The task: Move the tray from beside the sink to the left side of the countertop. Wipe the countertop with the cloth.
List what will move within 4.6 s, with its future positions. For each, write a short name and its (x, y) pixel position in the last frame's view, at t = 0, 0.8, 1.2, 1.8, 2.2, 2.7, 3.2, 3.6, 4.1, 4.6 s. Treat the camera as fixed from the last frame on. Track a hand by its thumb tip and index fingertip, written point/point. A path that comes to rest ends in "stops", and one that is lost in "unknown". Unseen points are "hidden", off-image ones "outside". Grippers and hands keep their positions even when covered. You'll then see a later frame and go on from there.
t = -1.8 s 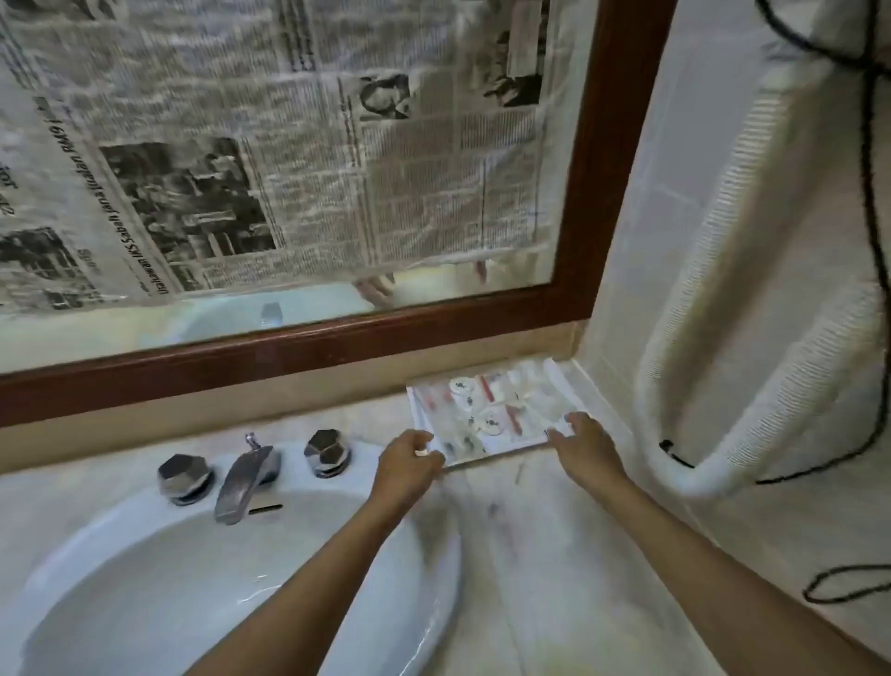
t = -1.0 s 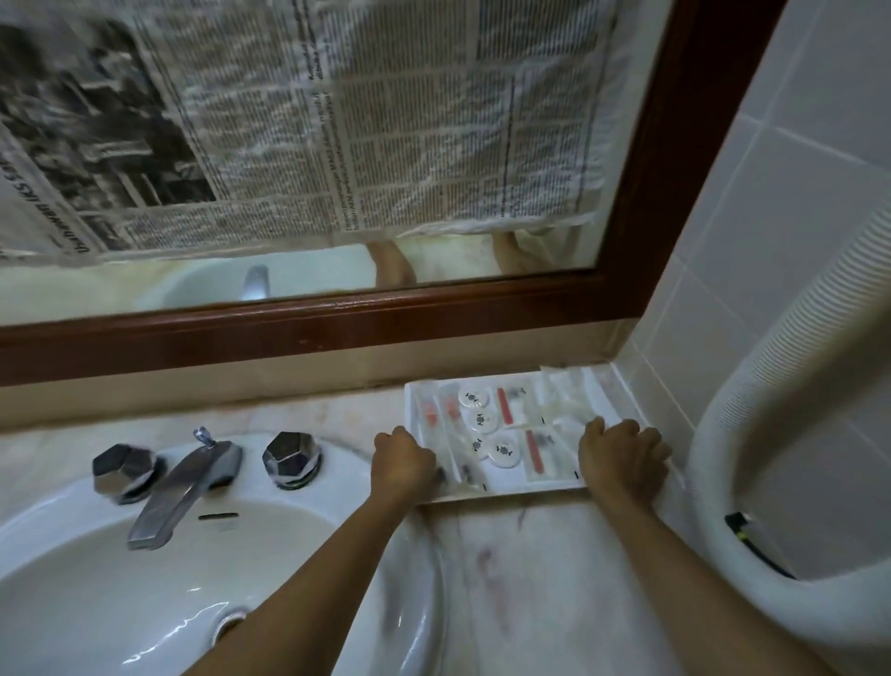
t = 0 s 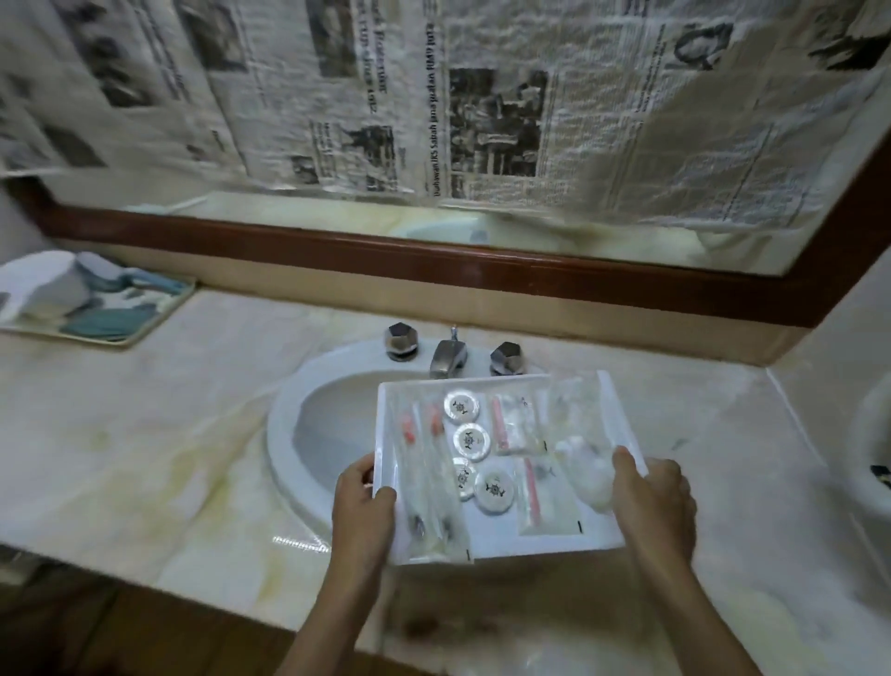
white toiletries tray: (507, 466) (98, 508) outside outside outside outside stops
green cleaning cloth: (109, 323) (109, 323) (109, 323) (109, 323) (109, 323) (109, 323) (109, 323) (96, 327) (117, 356) (160, 396)
left hand: (384, 491)/(398, 455) outside outside outside outside outside (5, 414)/(20, 397) (10, 416)/(23, 398) (18, 423)/(24, 402) (67, 399)/(80, 379)
right hand: (620, 448)/(638, 468) (210, 458)/(203, 456) (73, 415)/(80, 420) outside/(11, 365) outside outside (93, 311)/(106, 300) (106, 318)/(113, 314) (127, 347)/(121, 336) (142, 402)/(181, 378)

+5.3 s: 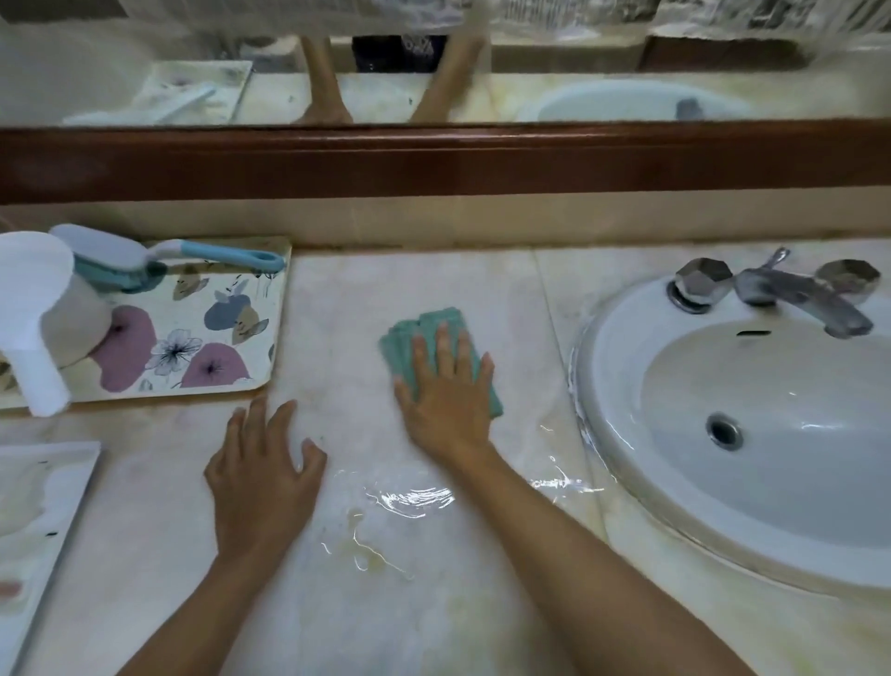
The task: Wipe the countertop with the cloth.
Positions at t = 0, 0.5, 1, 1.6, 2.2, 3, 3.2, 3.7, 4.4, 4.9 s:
green cleaning cloth: (439, 362) (479, 353) (482, 389) (385, 469) (316, 509) (253, 587) outside (463, 627) (513, 418) (589, 543)
left hand: (307, 445)/(288, 410) (306, 448)/(289, 412) (306, 446)/(291, 411) (145, 667)/(156, 613) outside/(131, 646) outside/(108, 652) outside/(124, 644) (333, 577)/(332, 524) (362, 466)/(363, 430) (363, 469)/(367, 432)
right hand: (402, 382)/(420, 339) (455, 360)/(469, 321) (466, 391)/(472, 348) (387, 474)/(382, 418) (338, 512)/(330, 455) (251, 577)/(267, 505) outside/(252, 673) (452, 656)/(447, 578) (489, 414)/(501, 373) (557, 535)/(583, 483)

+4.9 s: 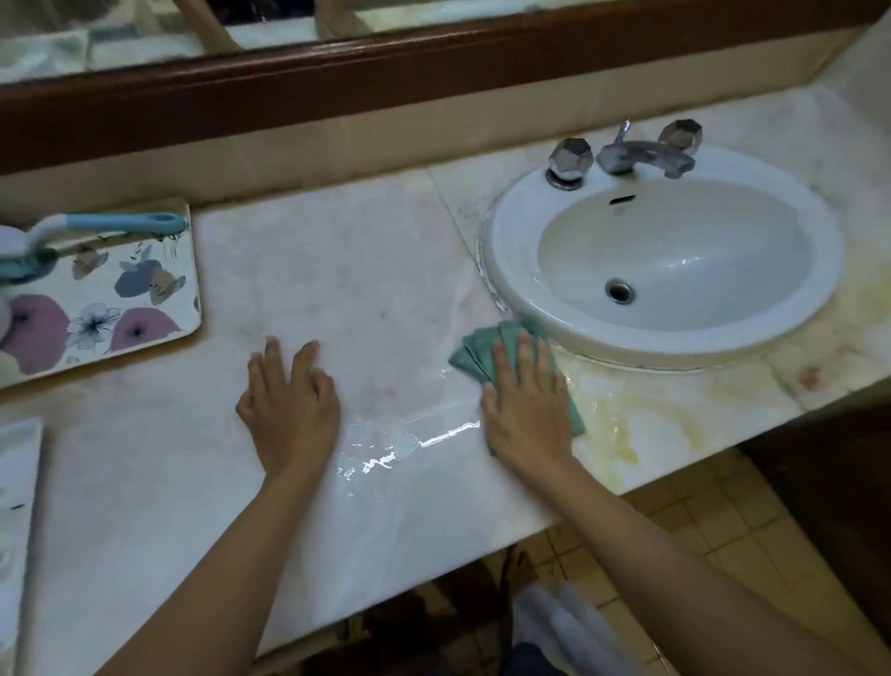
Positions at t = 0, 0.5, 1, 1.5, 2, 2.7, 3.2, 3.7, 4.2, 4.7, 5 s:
green cleaning cloth: (511, 371) (600, 412) (646, 423) (694, 406) (843, 351) (849, 344) outside outside outside (829, 161) (867, 245)
left hand: (312, 377)/(309, 349) (314, 381)/(308, 351) (405, 383)/(390, 360) (668, 361)/(661, 339) (696, 330)/(681, 334) (704, 334)/(692, 336) (834, 258)/(830, 243) (837, 242)/(799, 249) (831, 241)/(797, 242) (821, 243)/(793, 243) (828, 241)/(802, 247)
right hand: (490, 383)/(503, 339) (586, 421)/(601, 377) (643, 439)/(651, 391) (685, 430)/(679, 383) (831, 354)/(838, 323) (846, 361)/(848, 325) outside outside outside/(888, 218) (826, 161)/(818, 142) (863, 251)/(843, 223)

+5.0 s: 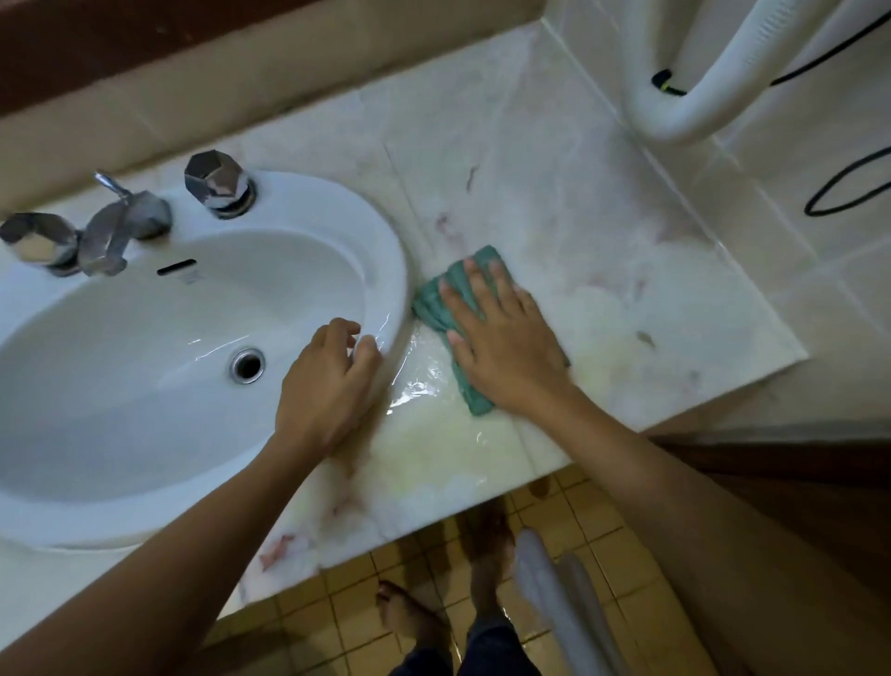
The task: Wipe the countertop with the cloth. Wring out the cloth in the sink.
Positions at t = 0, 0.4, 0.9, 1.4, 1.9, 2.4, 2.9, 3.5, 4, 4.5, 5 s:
green cleaning cloth: (473, 318) (614, 288) (404, 465) (297, 604) (143, 528) (117, 448) (153, 364) (150, 361) (184, 454) (492, 536) (674, 318)
left hand: (364, 338)/(362, 335) (364, 338)/(362, 336) (288, 417)/(311, 394) (44, 671)/(67, 636) (116, 601)/(108, 530) (119, 446)/(86, 407) (128, 377)/(108, 330) (133, 387)/(119, 394) (190, 479)/(180, 449) (273, 497)/(290, 448) (377, 306)/(374, 286)
right hand: (455, 332)/(451, 283) (595, 289)/(611, 243) (372, 474)/(396, 407) (286, 570)/(255, 558) (81, 489)/(66, 496) (40, 478)/(34, 493) (114, 437)/(125, 405) (183, 362)/(183, 358) (190, 493)/(194, 449) (493, 520)/(475, 515) (634, 334)/(680, 269)

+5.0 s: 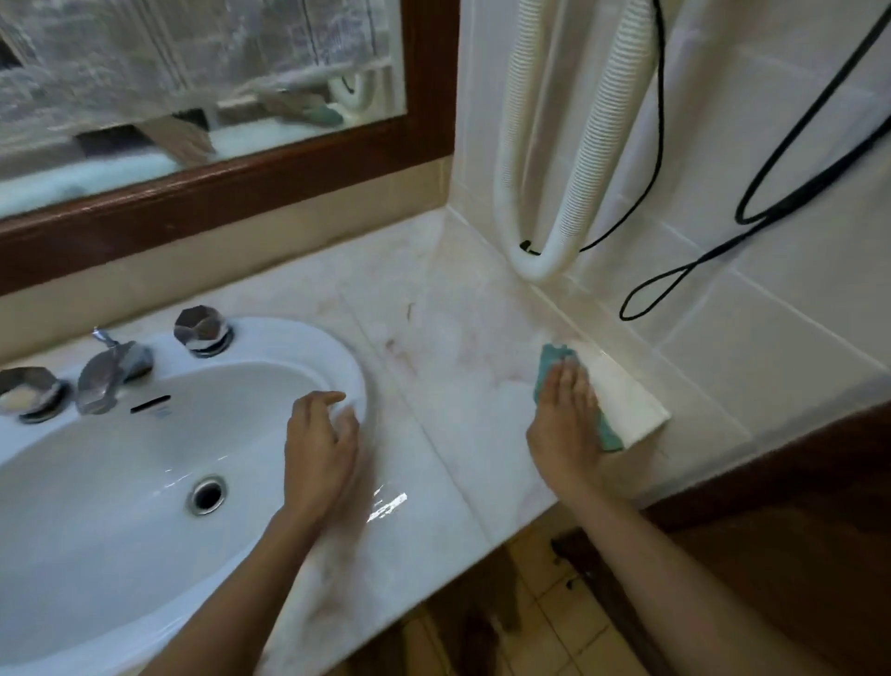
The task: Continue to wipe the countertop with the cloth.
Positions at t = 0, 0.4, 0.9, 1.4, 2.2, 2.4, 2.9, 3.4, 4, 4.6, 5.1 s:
green cleaning cloth: (568, 394) (525, 380) (445, 274) (455, 375) (549, 357) (475, 335) (551, 349) (607, 384) (497, 371) (494, 358) (494, 459)
left hand: (345, 412)/(341, 397) (364, 401)/(334, 380) (363, 399)/(340, 375) (351, 402)/(346, 376) (354, 403)/(347, 377) (356, 403)/(347, 379) (356, 401)/(345, 378) (354, 406)/(341, 384) (354, 405)/(344, 385) (350, 403)/(335, 381) (265, 586)/(255, 549)
right hand: (544, 411)/(564, 360) (513, 394)/(516, 364) (426, 289)/(431, 261) (471, 404)/(442, 376) (547, 383)/(541, 349) (462, 361)/(464, 333) (543, 373)/(540, 338) (593, 401)/(603, 367) (474, 388)/(480, 355) (465, 370)/(475, 334) (488, 494)/(471, 445)

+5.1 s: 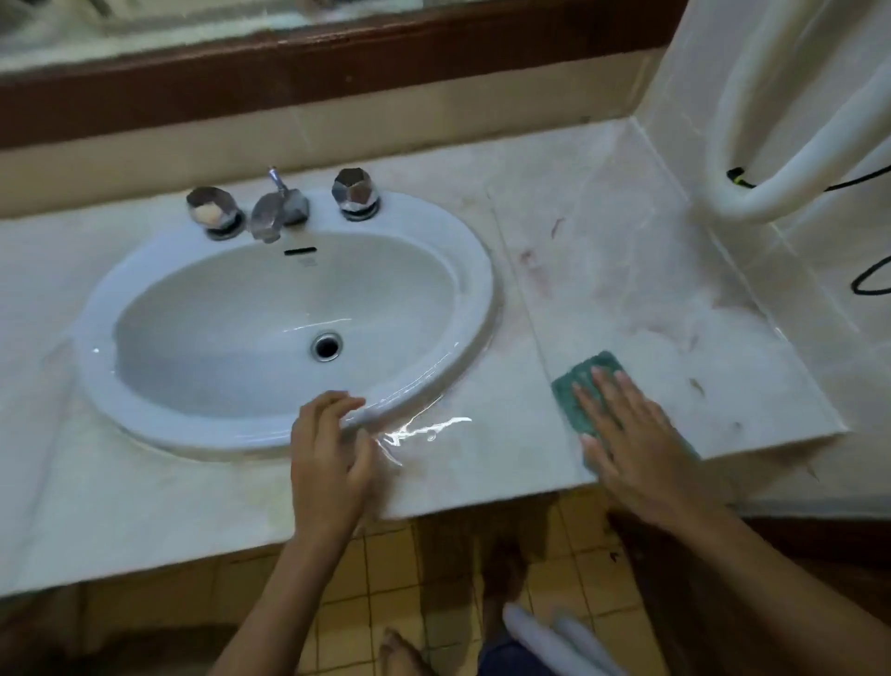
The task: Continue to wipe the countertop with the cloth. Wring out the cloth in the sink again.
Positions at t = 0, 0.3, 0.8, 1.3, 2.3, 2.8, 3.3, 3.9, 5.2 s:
green cleaning cloth: (606, 404) (563, 400) (391, 477) (201, 542) (31, 519) outside (28, 501) (104, 516) (187, 322)
left hand: (363, 433)/(361, 400) (140, 597)/(103, 575) (29, 578)/outside (34, 574)/outside outside outside outside outside (164, 341)/(176, 250)
right hand: (587, 436)/(583, 382) (526, 407)/(549, 362) (335, 494)/(380, 444) (170, 578)/(176, 509) (21, 554)/(6, 513) outside outside/(43, 454) (85, 550)/(101, 490) (85, 348)/(73, 313)

